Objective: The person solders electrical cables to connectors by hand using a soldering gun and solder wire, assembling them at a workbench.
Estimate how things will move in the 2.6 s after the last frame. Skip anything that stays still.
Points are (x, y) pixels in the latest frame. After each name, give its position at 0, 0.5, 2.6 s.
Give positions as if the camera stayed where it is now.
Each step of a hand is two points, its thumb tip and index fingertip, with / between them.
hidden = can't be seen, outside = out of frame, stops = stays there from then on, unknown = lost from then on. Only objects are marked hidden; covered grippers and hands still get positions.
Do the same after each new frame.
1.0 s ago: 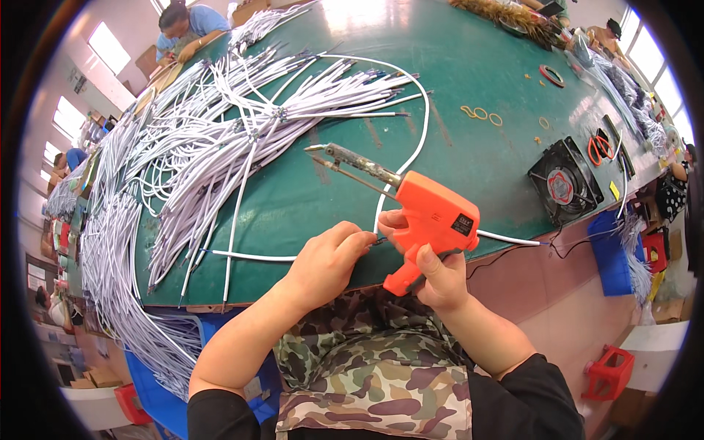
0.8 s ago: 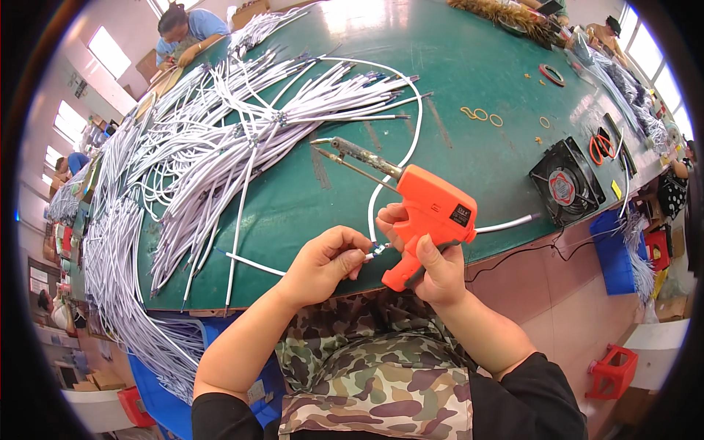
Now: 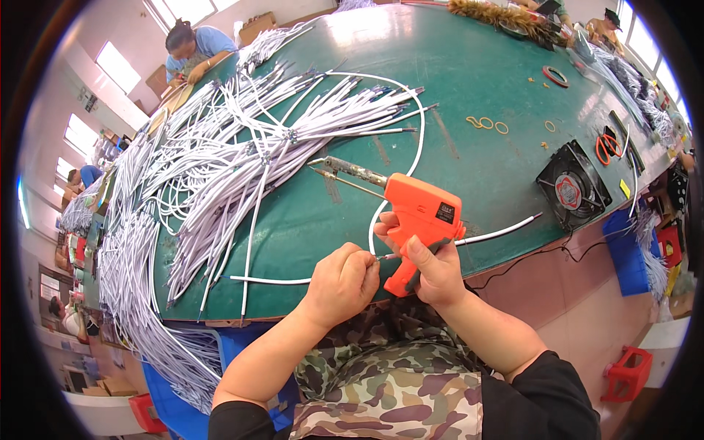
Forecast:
orange soldering gun: (419, 211) (435, 237) (461, 330)
white three-branch cable assembly: (382, 257) (372, 263) (375, 270)
left hand: (372, 262)/(369, 263) (365, 273)/(361, 266) (358, 291)/(367, 276)
right hand: (412, 240)/(400, 206) (424, 272)/(413, 233) (451, 344)/(451, 336)

